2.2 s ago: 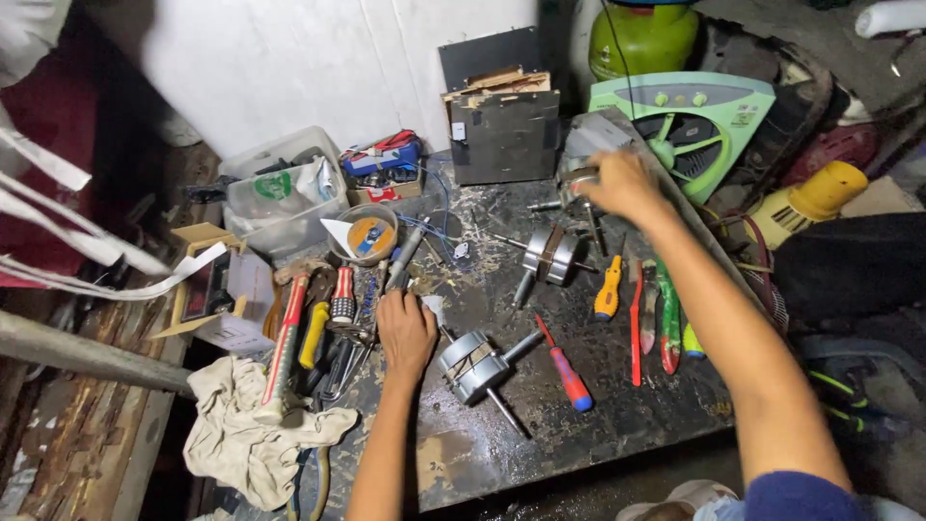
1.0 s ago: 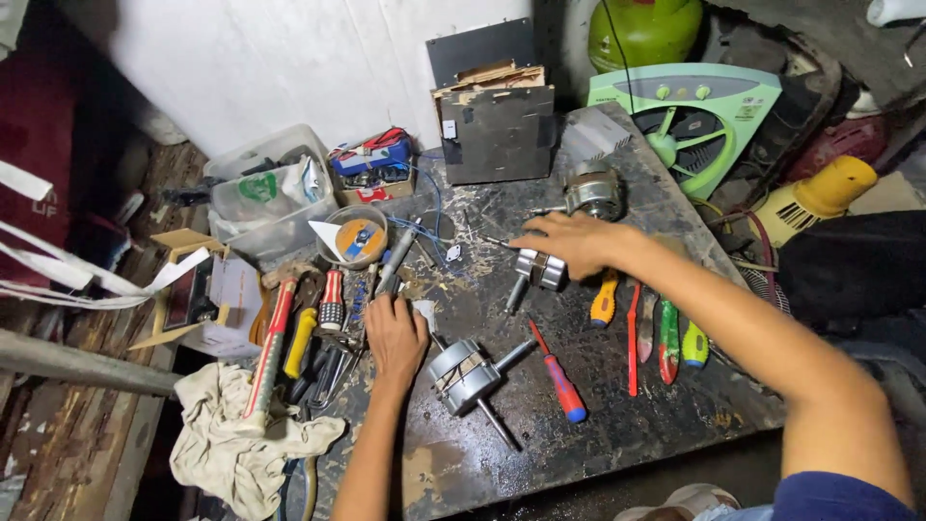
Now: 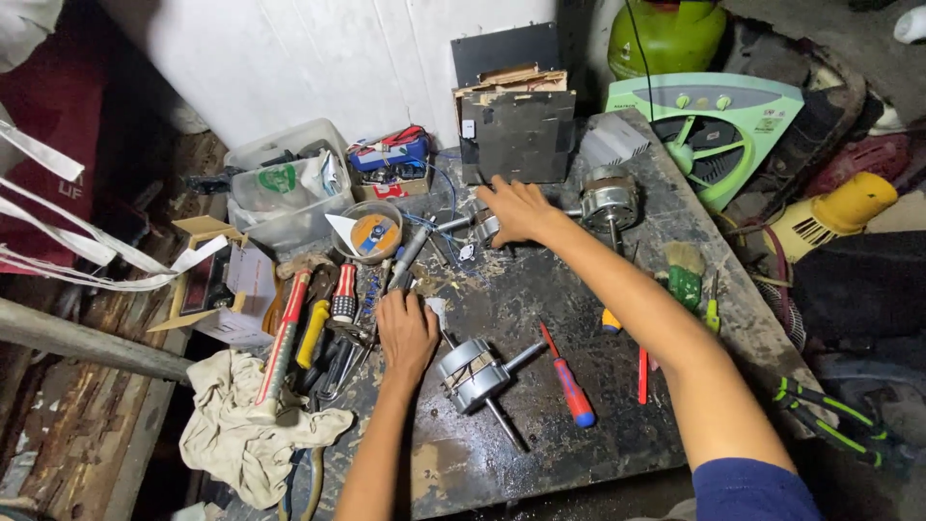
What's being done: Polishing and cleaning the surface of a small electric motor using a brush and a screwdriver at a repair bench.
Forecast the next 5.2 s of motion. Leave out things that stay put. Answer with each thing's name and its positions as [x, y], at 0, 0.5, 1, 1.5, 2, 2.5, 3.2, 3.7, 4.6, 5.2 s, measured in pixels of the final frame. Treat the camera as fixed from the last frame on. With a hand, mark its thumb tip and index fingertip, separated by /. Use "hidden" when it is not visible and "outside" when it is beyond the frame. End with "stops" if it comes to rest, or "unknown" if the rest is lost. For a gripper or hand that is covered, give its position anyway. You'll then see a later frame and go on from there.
silver electric motor with brown core: [609, 198] [609, 198] [594, 197] [567, 196] [556, 205] [559, 194] stops
shiny silver electric motor: [473, 375] [473, 375] [473, 375] [473, 375] [473, 375] [473, 375] [473, 375] [474, 371] [545, 258] [545, 241]
right hand: [496, 249]/[479, 192] [560, 214]/[554, 151] [596, 229]/[582, 170] [601, 214]/[548, 176] [588, 203]/[537, 185] [494, 230]/[485, 189] [505, 405]/[459, 344] [501, 401]/[469, 346] [539, 290]/[562, 247] [526, 260]/[572, 238]

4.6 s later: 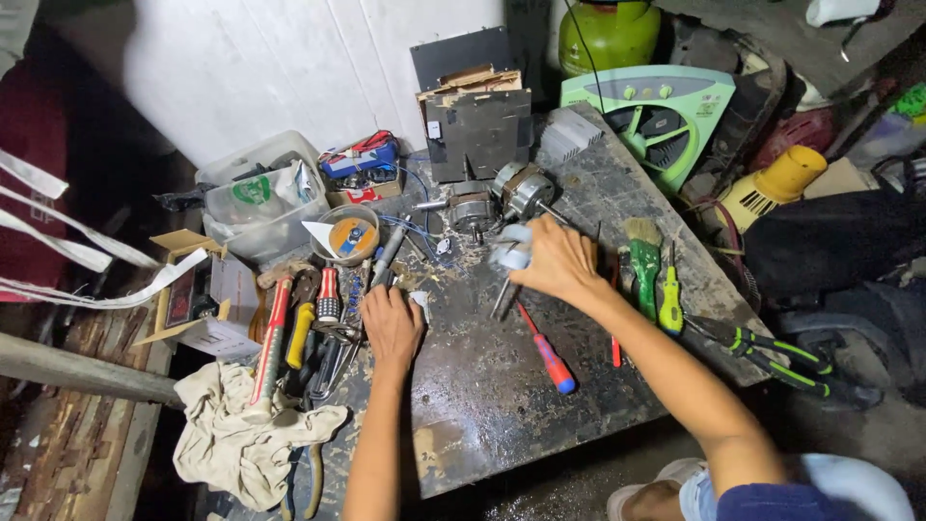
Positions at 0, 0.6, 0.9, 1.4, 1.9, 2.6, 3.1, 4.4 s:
small white part with blue wires: [443, 246] [443, 246] [443, 246] [432, 246] [422, 246] [412, 168] [426, 143] [232, 155]
right hand: [513, 277]/[531, 235] [499, 251]/[540, 227] [495, 254]/[536, 217] [435, 245]/[436, 246] [424, 256]/[433, 242] [417, 161]/[416, 166] [441, 133]/[435, 143] [250, 151]/[233, 139]

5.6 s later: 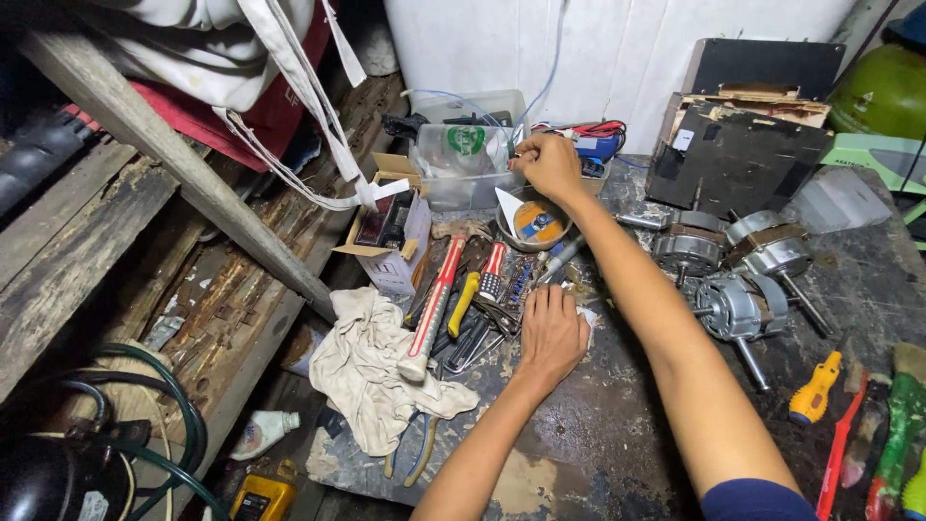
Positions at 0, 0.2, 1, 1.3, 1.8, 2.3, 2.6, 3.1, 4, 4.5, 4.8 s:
left hand: [579, 317]/[567, 307] [579, 317]/[568, 306] [579, 320]/[566, 305] [577, 320]/[565, 306] [577, 316]/[565, 303] [573, 316]/[564, 301] [575, 314]/[564, 301] [577, 316]/[565, 303] [578, 318]/[565, 301] [560, 312]/[556, 295] [574, 322]/[569, 304]
right hand: [519, 160]/[516, 154] [512, 159]/[510, 148] [500, 156]/[502, 164] [505, 152]/[485, 148] [497, 142]/[519, 145] [511, 103]/[501, 87] [480, 118]/[478, 108] [482, 142]/[480, 141] [500, 154]/[496, 155] [432, 174]/[432, 170] [429, 175]/[433, 173]

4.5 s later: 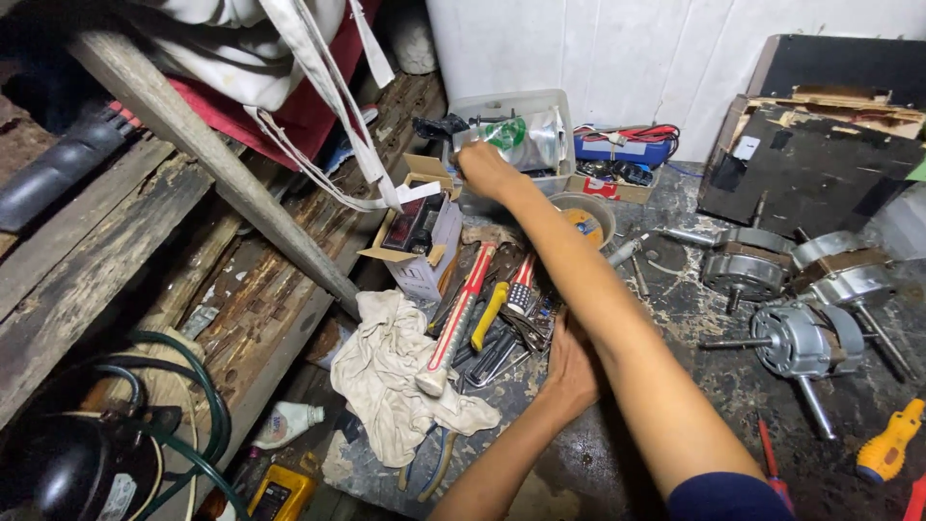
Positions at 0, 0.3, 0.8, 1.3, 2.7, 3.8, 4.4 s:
left hand: [598, 333]/[594, 314] [612, 345]/[607, 324] [622, 343]/[607, 319] [613, 344]/[605, 325] [618, 340]/[603, 321] [617, 331]/[605, 315] [625, 340]/[621, 327]
right hand: [469, 179]/[469, 175] [465, 180]/[469, 179] [534, 156]/[533, 154] [517, 163]/[516, 155] [504, 171]/[520, 172] [634, 250]/[613, 241] outside

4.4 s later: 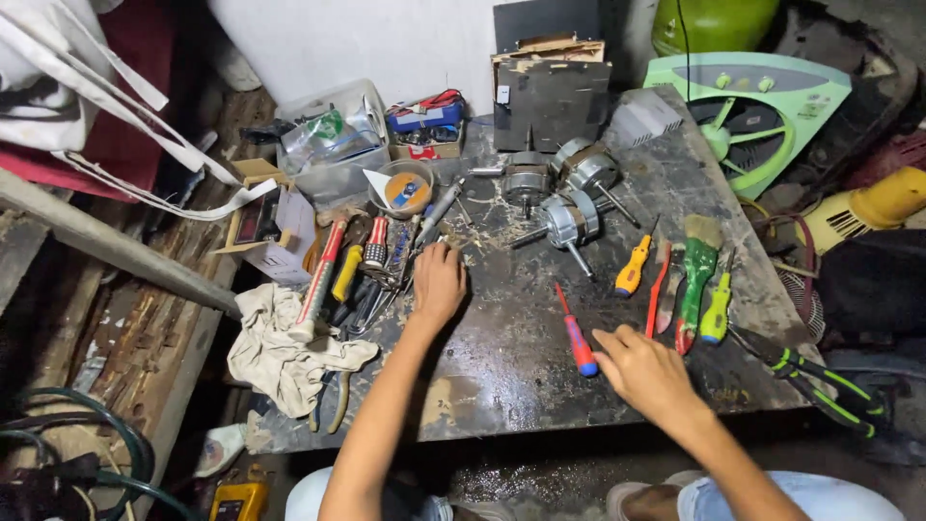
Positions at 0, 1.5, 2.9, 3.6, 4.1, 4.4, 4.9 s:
red and blue screwdriver: [579, 344] [641, 276] [648, 274] stops
green paintbrush with red tip: [696, 278] [696, 278] [696, 278] [722, 254] [624, 271] [516, 297] [498, 237]
small white scrap: [456, 267] [456, 267] [456, 267] [456, 267] [456, 267] [456, 267] [469, 247]
left hand: [463, 267]/[458, 258] [494, 264]/[489, 241] [681, 295]/[680, 285] [705, 237]/[704, 213] [641, 262]/[603, 245] [494, 286]/[474, 273] [433, 289]/[435, 275]
right hand: [596, 360]/[594, 339] [634, 300]/[645, 270] [809, 287]/[817, 273] [768, 293]/[775, 278] [627, 334]/[627, 307] [539, 327]/[539, 305] [534, 226]/[527, 221]

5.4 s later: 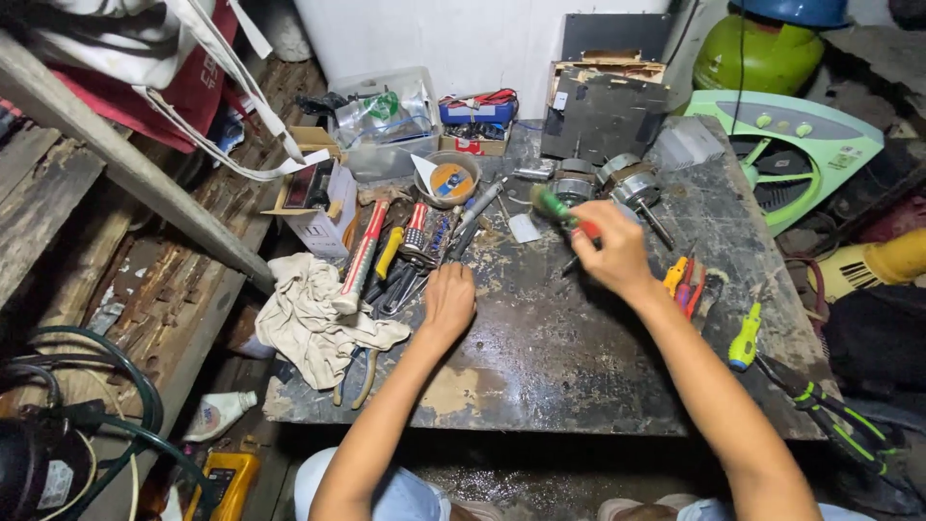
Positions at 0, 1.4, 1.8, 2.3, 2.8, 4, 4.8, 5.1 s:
shiny silver electric motor: [612, 229] [612, 229] [612, 229] [612, 229] [605, 231] [543, 229] [555, 229] [556, 228]
green paintbrush with red tip: [561, 213] [642, 434] [633, 425] [614, 421] [631, 367] [628, 415] [709, 414] [708, 395]
small white scrap: [524, 227] [587, 431] hidden hidden hidden hidden hidden hidden
left hand: [466, 287]/[466, 280] [455, 289]/[458, 285] [455, 295]/[459, 284] [541, 261]/[534, 249] [578, 257]/[561, 237] [492, 239]/[497, 223] [549, 262]/[535, 204] [547, 255]/[530, 207]
right hand: [573, 229]/[568, 214] [703, 474]/[658, 471] [668, 453]/[637, 445] [653, 466]/[611, 459] [658, 412]/[631, 397] [640, 496]/[618, 469] [753, 479]/[707, 452] [711, 449]/[700, 434]

